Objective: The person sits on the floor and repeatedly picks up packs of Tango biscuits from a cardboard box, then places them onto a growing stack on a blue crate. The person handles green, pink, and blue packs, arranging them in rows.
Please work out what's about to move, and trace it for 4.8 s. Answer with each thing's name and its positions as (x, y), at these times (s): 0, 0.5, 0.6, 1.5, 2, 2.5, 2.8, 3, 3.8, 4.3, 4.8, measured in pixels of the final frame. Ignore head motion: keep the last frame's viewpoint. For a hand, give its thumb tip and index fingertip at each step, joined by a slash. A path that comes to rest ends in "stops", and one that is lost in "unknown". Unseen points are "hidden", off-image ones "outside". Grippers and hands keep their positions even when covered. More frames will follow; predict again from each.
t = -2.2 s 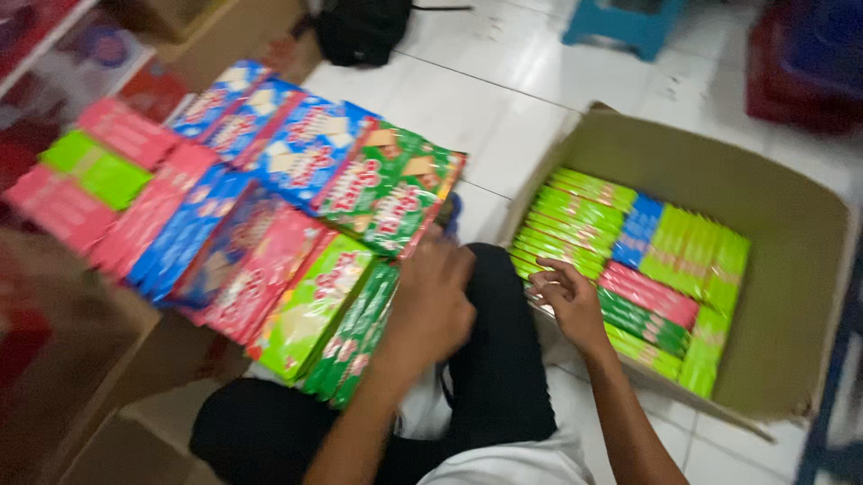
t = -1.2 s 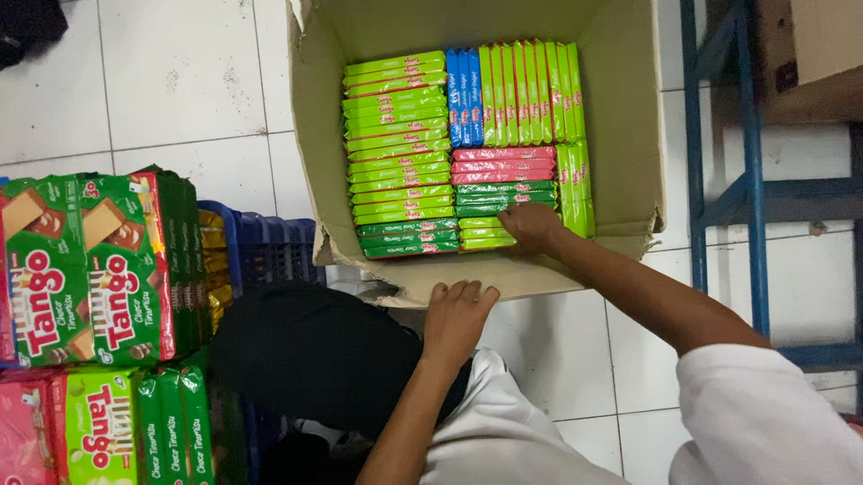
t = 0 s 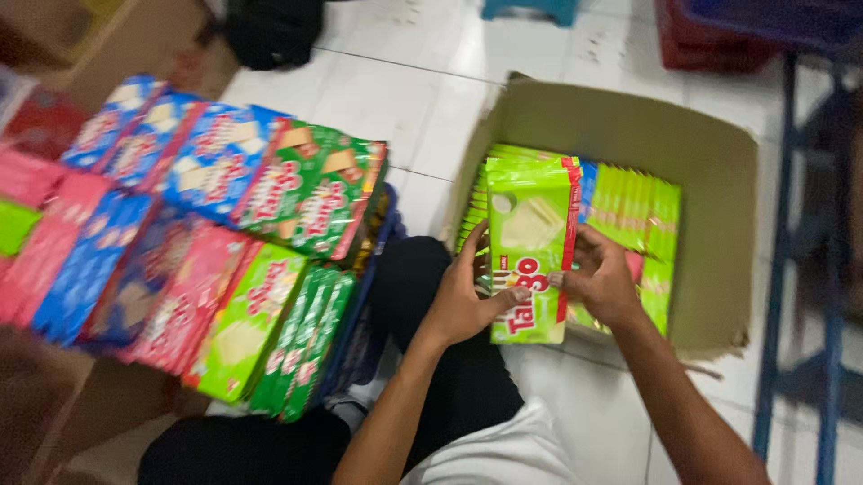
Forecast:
lime green Tango wafer packs: (531, 248) (290, 234) (238, 229) (185, 256) (157, 272) stops
dark green Tango wafer packs: (589, 285) (589, 285) (589, 285) (589, 285) (589, 285) (589, 285) (583, 282) (576, 283) (569, 289) (597, 268) (429, 242)
left hand: (529, 297)/(487, 222) (303, 306)/(235, 239) (248, 289)/(178, 233) (195, 295)/(137, 244) (351, 300)/(337, 258) (568, 344)/(577, 317) (561, 330)/(565, 326) (558, 334)/(560, 333) (552, 338)/(553, 340) (562, 319)/(543, 282) (422, 290)/(364, 230)
right hand: (543, 278)/(552, 234) (408, 266)/(393, 242) (408, 264)/(391, 246) (413, 262)/(397, 257) (455, 272)/(446, 259) (594, 299)/(590, 282) (592, 312)/(596, 289) (592, 309)/(591, 273) (589, 312)/(585, 274) (621, 297)/(631, 242) (440, 273)/(435, 244)

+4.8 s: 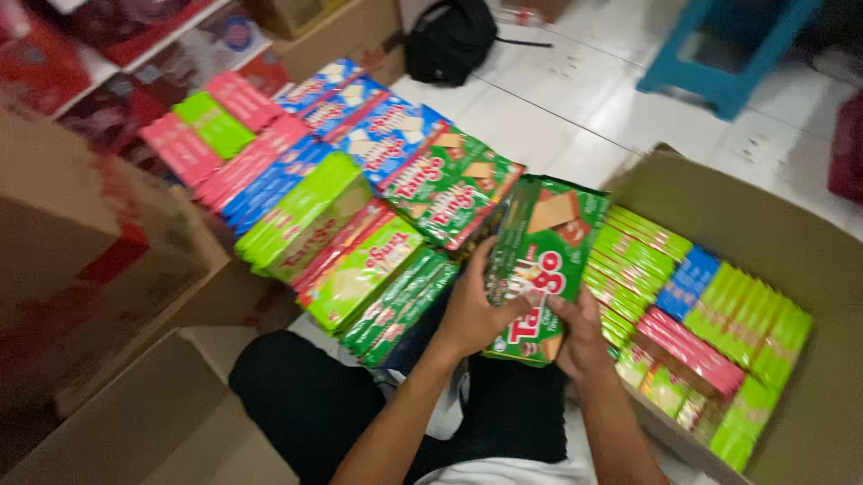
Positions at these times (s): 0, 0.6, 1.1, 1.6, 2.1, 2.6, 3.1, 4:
dark green Tango wafer packs: (542, 269) (352, 217) (357, 235) (359, 272) (365, 301) (351, 306) (346, 308) (323, 304)
left hand: (542, 302)/(500, 236) (346, 262)/(324, 204) (361, 278)/(338, 233) (387, 291)/(363, 251) (387, 289)/(351, 257) (364, 291)/(331, 264) (363, 290)/(327, 270) (612, 406)/(617, 382)
right hand: (549, 298)/(550, 273) (478, 260)/(470, 225) (480, 262)/(474, 232) (480, 272)/(470, 241) (454, 285)/(442, 257) (424, 305)/(418, 276) (424, 306)/(417, 283) (621, 330)/(620, 316)

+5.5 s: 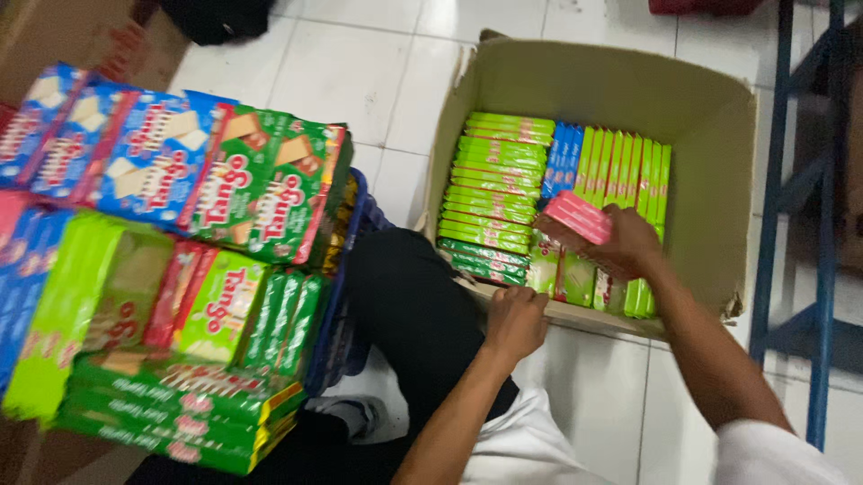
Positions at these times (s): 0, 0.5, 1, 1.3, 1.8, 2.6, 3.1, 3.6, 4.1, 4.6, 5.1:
pink Tango wafer packs: (574, 222) (409, 247) (216, 309) (191, 324) (156, 361) (189, 366) stops
lime green Tango wafer packs: (641, 296) (641, 296) (641, 296) (641, 296) (641, 296) (641, 296) (641, 296) (657, 274) (644, 279) (631, 288) (282, 345)
left hand: (544, 318)/(544, 306) (477, 343)/(422, 257) (328, 347)/(174, 309) (294, 347)/(213, 328) (241, 368)/(211, 351) (417, 330)/(396, 300) (593, 337)/(597, 331) (601, 333)/(602, 340) (611, 340)/(606, 336) (605, 293)/(538, 240) (335, 307)/(240, 236)
right hand: (583, 254)/(603, 215) (439, 252)/(421, 153) (220, 290)/(192, 237) (198, 293)/(182, 257) (187, 336)/(168, 293) (519, 263)/(508, 242) (610, 292)/(614, 281) (618, 275)/(668, 251) (610, 270)/(664, 249) (615, 276)/(599, 230) (449, 229)/(428, 212)

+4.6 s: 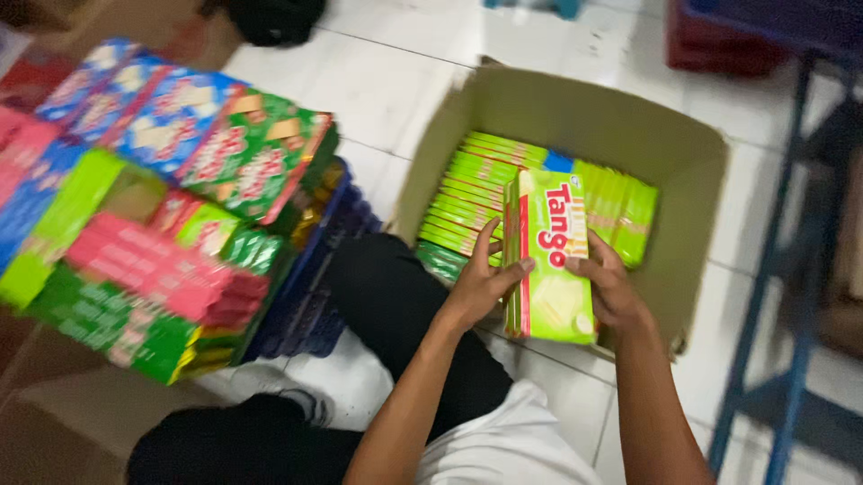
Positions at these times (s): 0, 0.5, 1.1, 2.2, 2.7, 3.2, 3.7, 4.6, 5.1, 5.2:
lime green Tango wafer packs: (549, 256) (269, 212) (211, 212) (205, 231) stops
lime green Tango wafer packs: (636, 222) (636, 222) (636, 222) (636, 222) (636, 222) (635, 217) (636, 221) (612, 279) (534, 217) (484, 194)
left hand: (534, 263)/(497, 221) (297, 212)/(239, 146) (228, 185)/(185, 179) (270, 187)/(212, 147) (547, 304)/(538, 287) (534, 313)/(522, 309) (540, 307)/(527, 306) (535, 309)/(527, 303) (512, 229)/(491, 200) (461, 211)/(429, 171)
right hand: (559, 264)/(556, 226) (414, 190)/(406, 181) (358, 196)/(350, 185) (425, 215)/(419, 199) (536, 276)/(536, 271) (602, 254)/(641, 225) (609, 243)/(621, 224) (602, 276)/(638, 258) (556, 268)/(577, 212) (507, 247)/(524, 187)

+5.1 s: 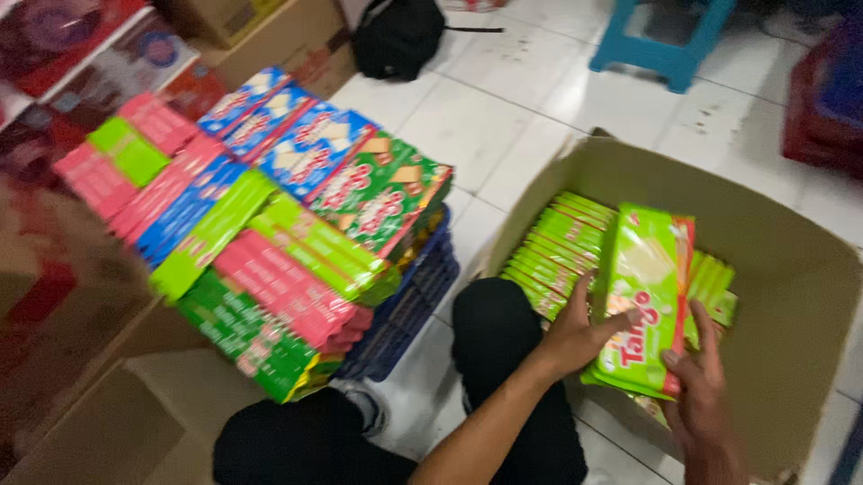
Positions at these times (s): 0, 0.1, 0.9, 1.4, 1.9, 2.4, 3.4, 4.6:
lime green Tango wafer packs: (642, 299) (594, 271) (387, 143) (403, 157) (401, 161) (403, 159) (387, 179) (387, 179)
lime green Tango wafer packs: (712, 286) (712, 286) (712, 286) (712, 286) (712, 286) (712, 286) (699, 290) (699, 311)
left hand: (635, 317)/(601, 276) (590, 292)/(549, 240) (392, 183)/(371, 128) (396, 200)/(391, 146) (397, 199)/(386, 148) (396, 198)/(386, 147) (599, 403)/(594, 395) (645, 372)/(640, 331)
right hand: (663, 358)/(689, 303) (618, 329)/(638, 269) (486, 168)/(502, 152) (482, 168)/(496, 157) (479, 175)/(492, 165) (484, 185)/(498, 171) (657, 318)/(685, 294) (709, 345)/(747, 340)

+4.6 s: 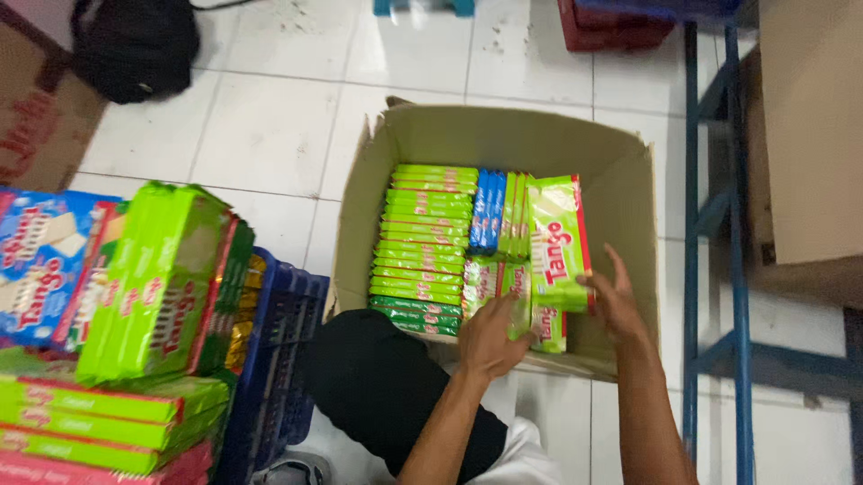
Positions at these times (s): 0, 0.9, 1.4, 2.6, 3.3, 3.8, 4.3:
lime green Tango wafer packs: (557, 244) outside (53, 218) (104, 263) (74, 262) stops
lime green Tango wafer packs: (514, 214) (514, 214) (514, 214) (514, 214) (514, 214) (515, 203) (525, 200)
left hand: (531, 335)/(515, 293) outside (52, 227)/outside (143, 290)/(68, 234) (482, 363)/(472, 330) (494, 349)/(497, 353) (499, 359)/(498, 359)
right hand: (574, 276)/(601, 250) (295, 303)/(298, 256) (277, 317)/(277, 278) (252, 325)/(247, 290) (469, 271)/(473, 265) (499, 240)/(513, 210) (507, 231)/(528, 206)

